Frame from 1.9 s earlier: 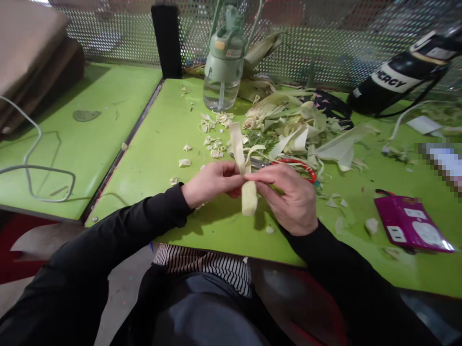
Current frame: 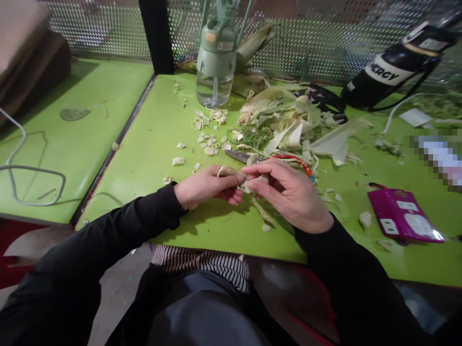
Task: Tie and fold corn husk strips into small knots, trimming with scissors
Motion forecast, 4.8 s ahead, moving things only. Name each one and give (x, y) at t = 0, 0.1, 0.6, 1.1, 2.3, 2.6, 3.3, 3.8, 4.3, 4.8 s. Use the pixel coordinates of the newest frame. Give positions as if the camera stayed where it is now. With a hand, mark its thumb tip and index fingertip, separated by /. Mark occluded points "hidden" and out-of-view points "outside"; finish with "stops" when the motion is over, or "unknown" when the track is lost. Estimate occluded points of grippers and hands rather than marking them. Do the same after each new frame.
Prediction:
knotted corn husk strip: (244, 179) (245, 180) (251, 189) (252, 191) (244, 187) (246, 183) (243, 180) (246, 178) stops
left hand: (244, 178)/(245, 185) (244, 177)/(245, 184) (252, 194)/(247, 202) (253, 196)/(247, 204) (245, 183)/(245, 192) (241, 189)/(245, 192) (242, 190)/(241, 189) (246, 190)/(249, 187) (248, 188)/(249, 186) (249, 188)/(249, 187)
right hand: (246, 182)/(241, 172) (251, 179)/(245, 166) (279, 151)/(270, 148) (271, 157)/(269, 158) (247, 186)/(246, 189) (248, 183)/(253, 180) (249, 184)/(250, 184) (245, 182)/(251, 178) (247, 179)/(247, 178) (246, 179)/(246, 183)

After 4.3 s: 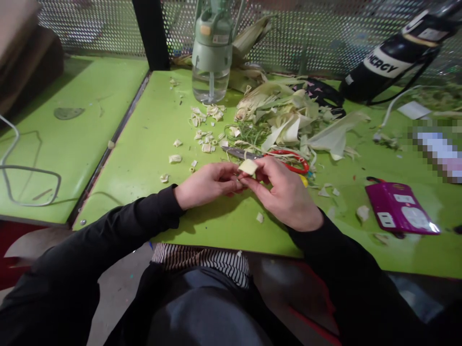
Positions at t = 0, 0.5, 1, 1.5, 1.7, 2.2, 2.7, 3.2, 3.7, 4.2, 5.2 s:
knotted corn husk strip: (244, 173) (244, 171) (250, 172) (256, 176) (254, 172) (260, 175) (247, 176) (248, 183) (235, 165) (238, 176) (239, 176)
left hand: (246, 184)/(247, 182) (247, 184)/(246, 183) (247, 180)/(248, 160) (249, 191)/(248, 173) (248, 190)/(242, 199) (233, 199)/(242, 205) (258, 184)/(252, 186) (251, 184)/(250, 194) (239, 172)/(238, 170) (247, 182)/(240, 192) (242, 170)/(242, 178)
right hand: (245, 176)/(245, 174) (244, 175)/(244, 179) (248, 160)/(243, 169) (260, 151)/(265, 159) (252, 158)/(250, 165) (259, 156)/(267, 163) (249, 164)/(241, 168) (262, 152)/(246, 162) (247, 182)/(265, 198) (236, 177)/(232, 169) (243, 172)/(247, 176)

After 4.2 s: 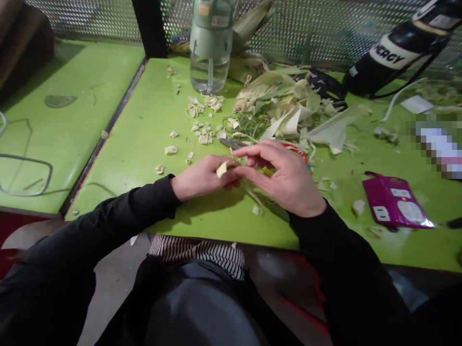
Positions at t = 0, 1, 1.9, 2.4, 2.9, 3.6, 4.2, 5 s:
knotted corn husk strip: (235, 167) (236, 167) (231, 152) (235, 152) (234, 156) (234, 162) (239, 162) (235, 160)
left hand: (244, 174)/(236, 184) (239, 161)/(239, 170) (232, 156)/(234, 153) (228, 154)/(234, 158) (232, 148)/(240, 160) (236, 161)/(232, 151) (232, 166)/(221, 174) (237, 163)/(232, 155)
right hand: (233, 168)/(228, 160) (240, 163)/(244, 168) (236, 158)/(236, 167) (240, 146)/(242, 157) (242, 144)/(243, 155) (229, 166)/(229, 162) (235, 159)/(237, 162) (236, 159)/(224, 152)

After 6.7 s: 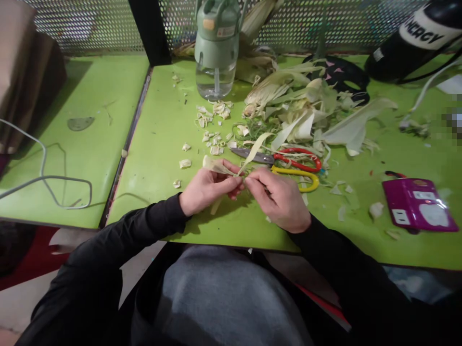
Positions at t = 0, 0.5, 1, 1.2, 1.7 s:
knotted corn husk strip: (239, 173) (238, 167) (242, 176) (243, 175) (246, 185)
left hand: (248, 182)/(239, 175) (239, 170)/(242, 167) (241, 175)/(242, 170) (241, 177)/(242, 171) (242, 186)/(246, 184)
right hand: (246, 180)/(248, 191) (250, 174)/(256, 172) (234, 184)/(240, 195) (241, 183)/(245, 197) (243, 193)/(250, 211)

